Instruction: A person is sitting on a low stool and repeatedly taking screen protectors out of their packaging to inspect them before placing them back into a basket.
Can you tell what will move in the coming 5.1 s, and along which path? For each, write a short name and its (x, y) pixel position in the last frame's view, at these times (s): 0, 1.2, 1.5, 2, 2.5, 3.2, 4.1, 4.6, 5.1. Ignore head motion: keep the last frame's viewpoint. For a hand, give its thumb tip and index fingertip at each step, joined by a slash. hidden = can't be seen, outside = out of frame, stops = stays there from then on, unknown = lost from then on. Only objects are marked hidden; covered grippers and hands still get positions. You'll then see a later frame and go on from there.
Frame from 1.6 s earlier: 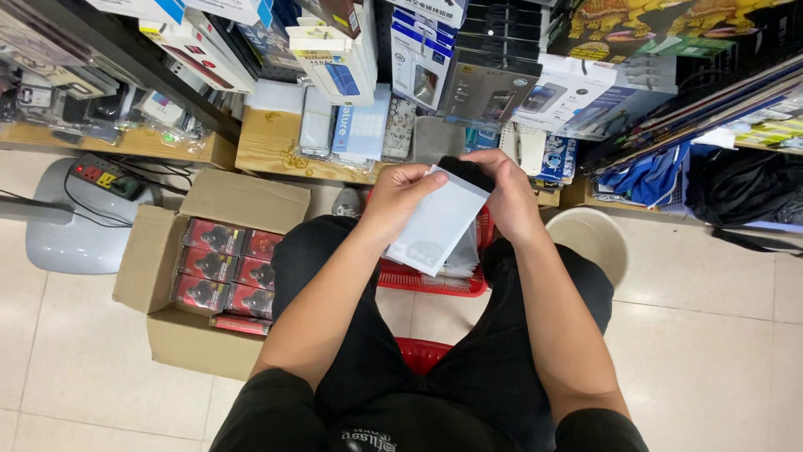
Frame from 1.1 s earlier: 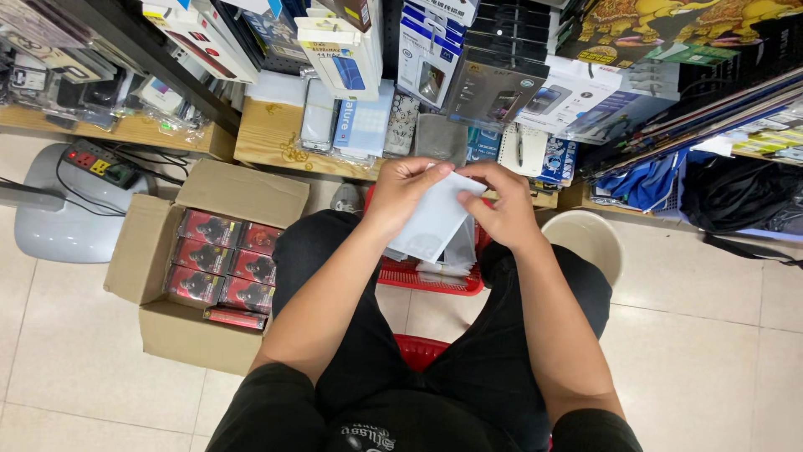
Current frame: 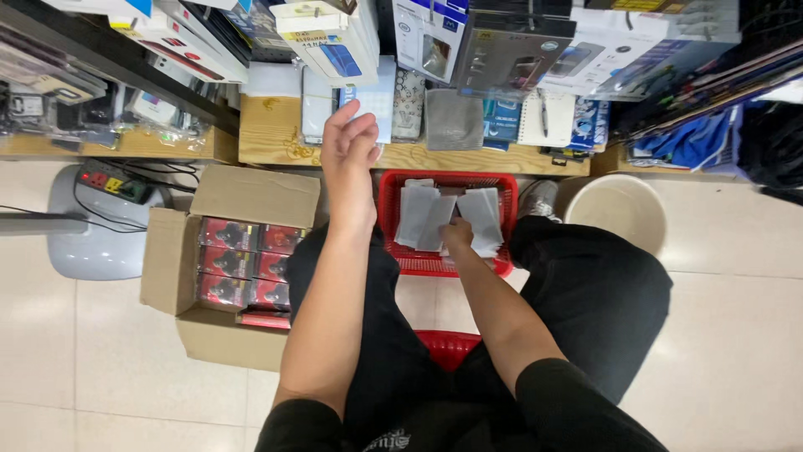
white screen protector sleeve: (435, 222) (417, 222) (417, 222) (417, 222) (417, 222) hidden hidden hidden hidden
white screen protector sleeve: (481, 216) (484, 211) (450, 171) (425, 154) (427, 160) (470, 215) (480, 243) (456, 226) (472, 208)
black glass screen protector with eagle logo: hidden hidden hidden hidden (421, 89) (506, 155) (528, 170) (588, 155) (493, 205)
left hand: (369, 130)/(355, 100) (435, 153)/(430, 133) (436, 161)/(418, 137) (403, 130)/(447, 122) (388, 137)/(464, 131) (463, 179)/(507, 198) (490, 251)/(517, 230) (471, 235)/(492, 219) (472, 174)/(520, 210)
right hand: (440, 225)/(441, 219) (481, 214)/(484, 217) (460, 188)/(462, 197) (436, 221)/(440, 186) (446, 213)/(436, 202) (551, 159)/(535, 133) (553, 144)/(553, 145) (651, 105)/(646, 117) (538, 148)/(530, 144)

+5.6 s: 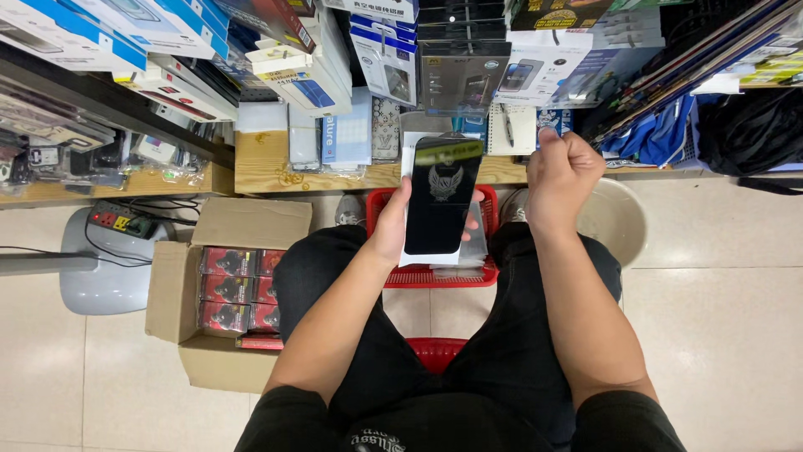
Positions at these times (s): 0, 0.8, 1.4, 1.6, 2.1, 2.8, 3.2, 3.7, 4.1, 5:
white screen protector sleeve: (427, 203) (424, 206) (394, 184) (369, 174) (422, 200) (384, 179) (357, 176) (362, 170) (386, 179) (418, 201)
black glass screen protector with eagle logo: (440, 196) (440, 199) (402, 183) (374, 166) (432, 197) (396, 175) (362, 162) (369, 162) (390, 171) (431, 199)
left hand: (407, 175)/(472, 183) (408, 181)/(452, 174) (365, 163)/(415, 148) (334, 148)/(397, 138) (407, 181)/(451, 174) (359, 159)/(412, 143) (319, 150)/(373, 125) (327, 156)/(382, 129) (351, 158)/(409, 143) (407, 191)/(448, 184)
right hand: (550, 126)/(546, 168) (475, 198)/(473, 132) (417, 259)/(399, 203) (398, 285)/(378, 237) (448, 204)/(459, 133) (389, 272)/(371, 214) (386, 286)/(361, 236) (416, 273)/(387, 219) (440, 238)/(415, 190) (468, 215)/(451, 150)

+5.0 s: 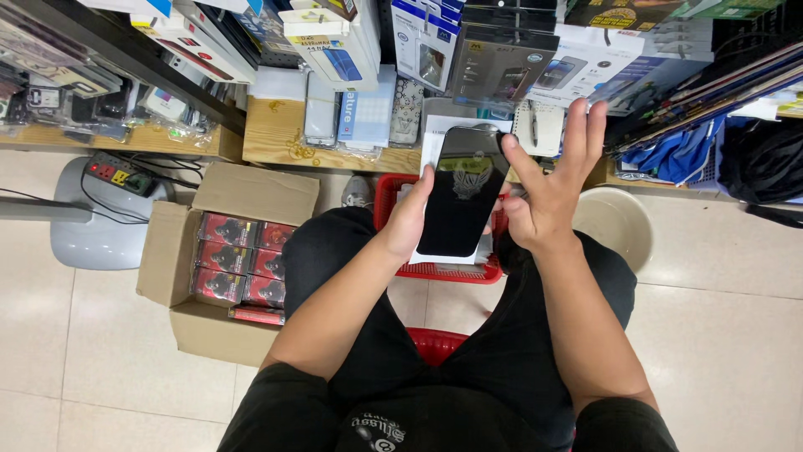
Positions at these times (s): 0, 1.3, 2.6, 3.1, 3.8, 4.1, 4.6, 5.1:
white screen protector sleeve: (448, 192) (454, 194) (453, 195) (453, 195) (442, 182) (423, 163) (398, 152) (388, 152)
black glass screen protector with eagle logo: (462, 191) (469, 195) (473, 196) (463, 191) (451, 180) (423, 154) (400, 144) (392, 138)
left hand: (439, 180)/(479, 178) (442, 188)/(484, 177) (455, 185)/(484, 178) (431, 155)/(470, 164) (431, 150)/(446, 145) (402, 135)/(423, 131) (366, 117)/(421, 105) (352, 118)/(398, 98)
right hand: (500, 213)/(490, 143) (494, 204)/(499, 133) (496, 206)/(496, 138) (519, 187)/(515, 126) (492, 193)/(489, 130) (462, 235)/(446, 167) (454, 238)/(438, 175) (455, 235)/(441, 176)

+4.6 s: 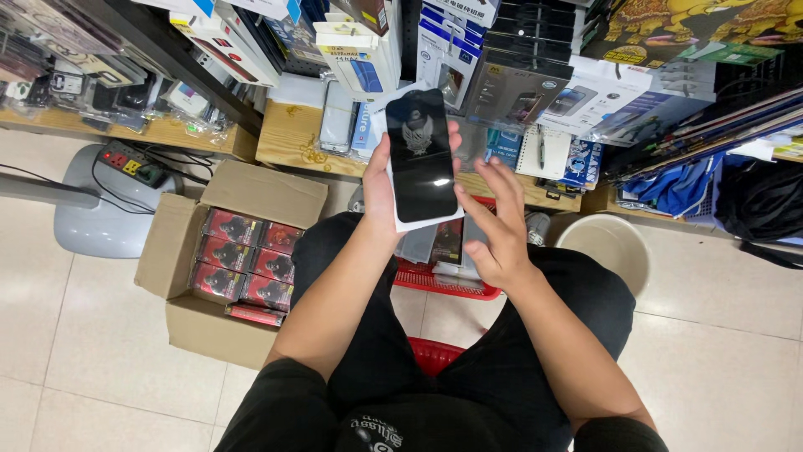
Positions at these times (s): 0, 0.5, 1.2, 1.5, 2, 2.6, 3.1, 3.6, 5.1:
white screen protector sleeve: (415, 162) (406, 162) (427, 188) (428, 189) (413, 176) (442, 172) (478, 184) (484, 204) (473, 178)
black glass screen protector with eagle logo: (420, 154) (412, 148) (429, 153) (432, 155) (421, 152) (469, 180) (501, 189) (506, 207) (545, 206)
left hand: (388, 126)/(441, 120) (375, 127)/(419, 112) (396, 137)/(438, 130) (403, 137)/(430, 128) (391, 129)/(419, 123) (462, 171)/(452, 134) (498, 253)/(473, 133) (502, 271)/(491, 152) (492, 207)/(470, 149)
right hand: (468, 247)/(455, 186) (468, 244)/(458, 187) (447, 253)/(447, 195) (449, 255)/(446, 197) (483, 251)/(469, 192) (487, 258)/(456, 205) (536, 237)/(495, 184) (529, 201)/(534, 146) (608, 179)/(573, 136)

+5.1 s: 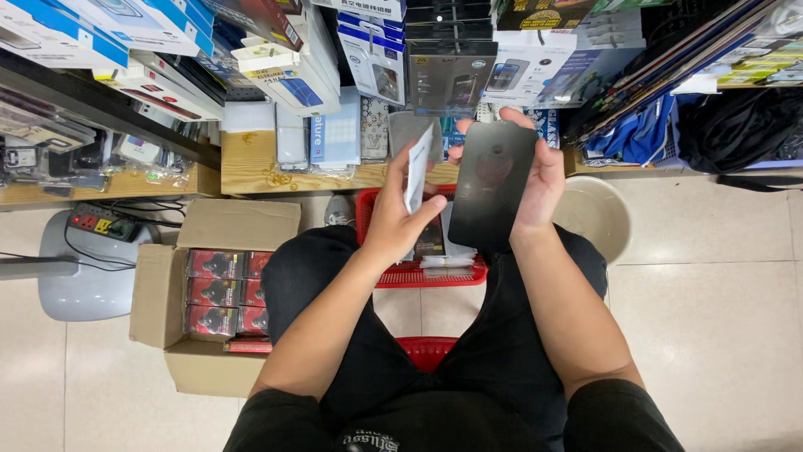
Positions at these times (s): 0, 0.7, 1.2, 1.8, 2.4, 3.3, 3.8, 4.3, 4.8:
white screen protector sleeve: (418, 172) (409, 168) (402, 169) (423, 178) (411, 226) (392, 186) (353, 198) (388, 221) (409, 239)
black glass screen protector with eagle logo: (491, 186) (479, 190) (475, 195) (450, 178) (439, 204) (491, 192) (457, 233) (520, 159) (516, 159)
left hand: (442, 197)/(410, 144) (446, 207)/(401, 140) (443, 205)/(389, 138) (468, 220)/(430, 145) (402, 180)/(470, 197) (391, 162)/(392, 162) (371, 156)/(373, 160) (425, 198)/(429, 195) (446, 216)/(444, 215)
right hand: (544, 148)/(502, 112) (524, 147)/(483, 116) (522, 152)/(479, 122) (463, 169)/(464, 123) (521, 152)/(482, 121) (527, 119)/(480, 109) (439, 208)/(411, 179) (582, 102)/(533, 73) (575, 102)/(527, 75)

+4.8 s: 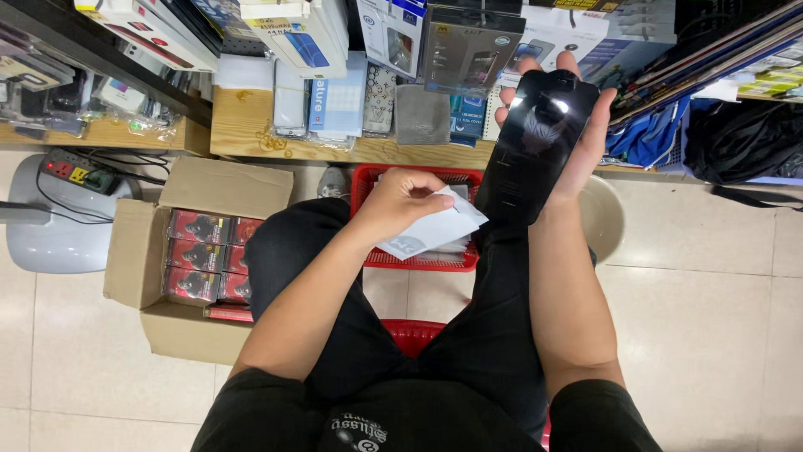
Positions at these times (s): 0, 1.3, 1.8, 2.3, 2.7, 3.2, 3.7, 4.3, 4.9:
white screen protector sleeve: (433, 226) (421, 211) (411, 184) (408, 152) (415, 221) (395, 208) stops
black glass screen protector with eagle logo: (534, 148) (447, 150) hidden hidden hidden hidden hidden hidden hidden
white screen protector sleeve: (455, 215) (455, 215) (455, 215) (455, 215) (455, 215) (455, 215) (452, 208) (456, 207) (406, 126)
left hand: (452, 201)/(449, 200) (431, 163)/(430, 163) (425, 156)/(420, 143) (416, 135)/(407, 136) (350, 117)/(333, 94) (365, 123)/(343, 94) (453, 199)/(448, 176) (442, 187)/(434, 166) (411, 126)/(390, 104)
right hand: (607, 94)/(559, 58) (498, 137)/(450, 124) (435, 163)/(437, 130) (419, 169)/(418, 153) (425, 227)/(422, 222) (418, 216)/(429, 210) (443, 227)/(457, 213) (451, 220)/(451, 222) (422, 165)/(423, 166)

